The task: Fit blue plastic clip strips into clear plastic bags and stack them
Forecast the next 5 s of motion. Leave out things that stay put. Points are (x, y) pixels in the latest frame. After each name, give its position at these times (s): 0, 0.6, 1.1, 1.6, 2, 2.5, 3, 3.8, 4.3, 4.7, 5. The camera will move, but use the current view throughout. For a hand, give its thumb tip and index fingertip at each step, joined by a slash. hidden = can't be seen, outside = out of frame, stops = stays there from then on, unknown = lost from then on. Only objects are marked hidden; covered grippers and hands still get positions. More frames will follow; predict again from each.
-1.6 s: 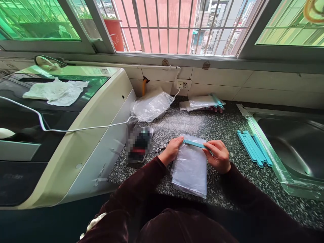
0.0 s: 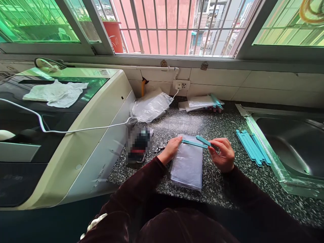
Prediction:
clear plastic bag: (187, 163) (187, 162) (187, 160) (187, 158) (186, 157) (186, 156) (186, 155) (185, 156) (184, 157) (186, 154) (190, 155)
blue plastic clip strip: (201, 143) (212, 145) (215, 145) (216, 141) (216, 139) (217, 137) (213, 135) (214, 139) (214, 142) (228, 138) (223, 138)
left hand: (184, 136)/(185, 144) (183, 135)/(183, 142) (182, 133)/(186, 140) (181, 131)/(184, 137) (178, 131)/(182, 136) (177, 129)/(180, 134) (175, 128)/(178, 134) (177, 131)/(179, 136) (177, 130)/(181, 135) (184, 139)/(183, 136) (186, 141)/(186, 140)
right hand: (209, 146)/(208, 143) (217, 144)/(217, 141) (222, 143)/(223, 142) (227, 141)/(227, 138) (230, 139)/(229, 135) (233, 138)/(228, 136) (231, 136)/(226, 135) (211, 142)/(213, 135) (208, 143)/(209, 141) (220, 137)/(221, 136) (217, 137)/(218, 137)

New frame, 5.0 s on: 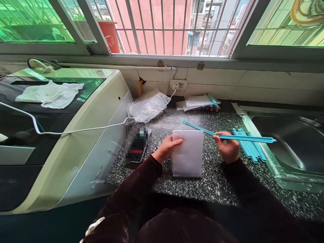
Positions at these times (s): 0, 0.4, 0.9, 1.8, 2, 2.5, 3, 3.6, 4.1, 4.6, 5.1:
clear plastic bag: (187, 154) (191, 156) (188, 158) (183, 156) (183, 156) (185, 158) (186, 160) (185, 162) stops
blue plastic clip strip: (220, 136) (215, 143) (213, 143) (206, 142) (206, 142) (205, 143) (207, 142) (200, 140) (194, 140) (191, 140) (188, 141)
left hand: (184, 140)/(183, 139) (186, 142)/(187, 140) (186, 142)/(187, 141) (181, 139)/(180, 138) (181, 139)/(180, 138) (184, 140)/(182, 140) (186, 142)/(184, 142) (187, 142)/(186, 143) (187, 143)/(185, 145) (187, 142)/(185, 147) (189, 144)/(188, 145)
right hand: (214, 135)/(215, 136) (206, 142)/(206, 141) (206, 143)/(206, 142) (206, 144)/(207, 139) (210, 143)/(211, 139) (207, 144)/(209, 142) (204, 145)/(206, 143) (201, 146)/(202, 142) (199, 146)/(197, 142) (197, 146)/(194, 142) (195, 146)/(192, 142)

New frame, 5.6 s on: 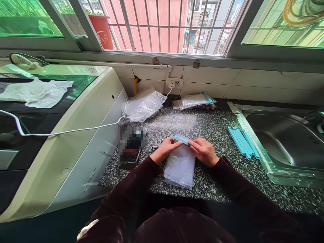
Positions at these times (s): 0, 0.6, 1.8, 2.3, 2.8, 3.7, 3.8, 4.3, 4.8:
clear plastic bag: (181, 163) (181, 162) (187, 166) (188, 166) (188, 165) (185, 155) (185, 155) (186, 162) (186, 152)
blue plastic clip strip: (181, 140) (183, 143) (187, 144) (187, 144) (187, 144) (189, 142) (189, 142) (189, 146) (185, 136)
left hand: (185, 143)/(183, 144) (181, 140)/(179, 143) (183, 145)/(180, 143) (183, 145)/(179, 146) (182, 145)/(179, 145) (183, 145)/(177, 150) (182, 146)/(177, 151) (185, 145)/(184, 144) (179, 138)/(178, 138)
right hand: (190, 146)/(187, 142) (192, 145)/(192, 137) (192, 148)/(191, 148) (191, 147)/(191, 148) (192, 147)/(191, 148) (197, 145)/(195, 144) (197, 145)/(195, 144) (193, 146)/(191, 145) (195, 141)/(197, 145)

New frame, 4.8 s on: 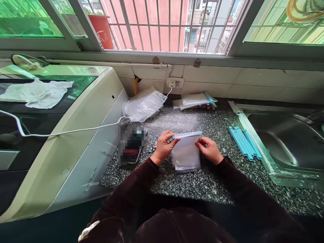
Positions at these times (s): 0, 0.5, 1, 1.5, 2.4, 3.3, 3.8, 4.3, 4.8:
clear plastic bag: (186, 153) (186, 154) (185, 152) (192, 120) (193, 98) stops
blue plastic clip strip: (186, 136) (186, 137) (187, 134) (201, 110) (206, 97) stops
clear plastic bag: hidden hidden hidden hidden (144, 106) (147, 103) (147, 104) (168, 103) (199, 140)
left hand: (179, 138)/(179, 138) (180, 138)/(177, 140) (183, 136)/(179, 138) (186, 120)/(183, 122) (190, 107)/(186, 102) (151, 120)/(149, 116) (147, 119)/(148, 118) (156, 124)/(157, 125) (182, 155)/(181, 157)
right hand: (195, 141)/(197, 145) (198, 139)/(199, 134) (200, 137)/(200, 136) (208, 118)/(209, 117) (205, 102)/(207, 104) (165, 100)/(166, 102) (166, 97)/(166, 101) (188, 98)/(188, 103) (224, 149)/(224, 154)

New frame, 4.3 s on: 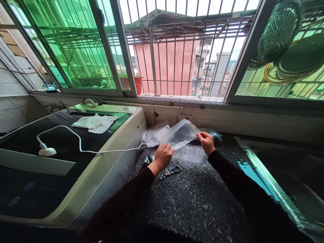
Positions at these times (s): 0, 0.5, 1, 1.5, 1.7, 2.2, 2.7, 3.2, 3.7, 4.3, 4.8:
clear plastic bag: (180, 135) (208, 172) (209, 187) (208, 192) (209, 188) (225, 185) (221, 170) (212, 188) (203, 195) (202, 194) (204, 184)
left hand: (170, 152)/(170, 153) (193, 186)/(192, 188) (191, 207)/(191, 211) (195, 220)/(194, 217) (201, 204)/(200, 197) (220, 187)/(217, 172) (223, 183)/(218, 171) (214, 178)/(214, 182) (209, 176)/(207, 181) (200, 166)/(199, 174) (197, 172)/(198, 178)
right hand: (196, 132)/(196, 136) (234, 184)/(237, 191) (234, 186)/(235, 189) (227, 186)/(232, 191) (229, 183)/(231, 187) (230, 177)/(232, 181) (222, 182)/(222, 186) (218, 186)/(217, 166) (219, 177)/(219, 174) (217, 172)/(217, 174) (220, 166)/(220, 169)

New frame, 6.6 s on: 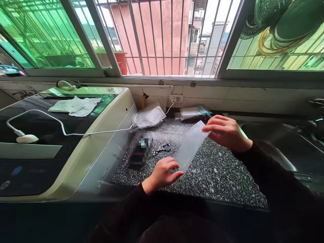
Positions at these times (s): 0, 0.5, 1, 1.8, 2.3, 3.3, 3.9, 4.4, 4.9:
clear plastic bag: (191, 146) (188, 165) (188, 151) (185, 162) (185, 164) (180, 164) (175, 162) (175, 164) (176, 165)
blue plastic clip strip: hidden hidden hidden hidden (246, 146) (219, 135) (188, 139) (183, 144) (184, 145)
left hand: (183, 172)/(178, 171) (183, 142)/(185, 145) (181, 138)/(181, 139) (185, 145)/(185, 145) (183, 143)/(183, 145) (182, 145)/(183, 145) (180, 142)/(180, 144) (179, 145)/(177, 146) (179, 140)/(176, 147)
right hand: (204, 131)/(202, 134) (202, 144)/(200, 148) (196, 149)/(197, 153) (211, 147)/(211, 150) (249, 152)/(251, 154) (222, 141)/(224, 143) (194, 144)/(197, 146) (190, 147)/(191, 147) (191, 148)/(191, 148)

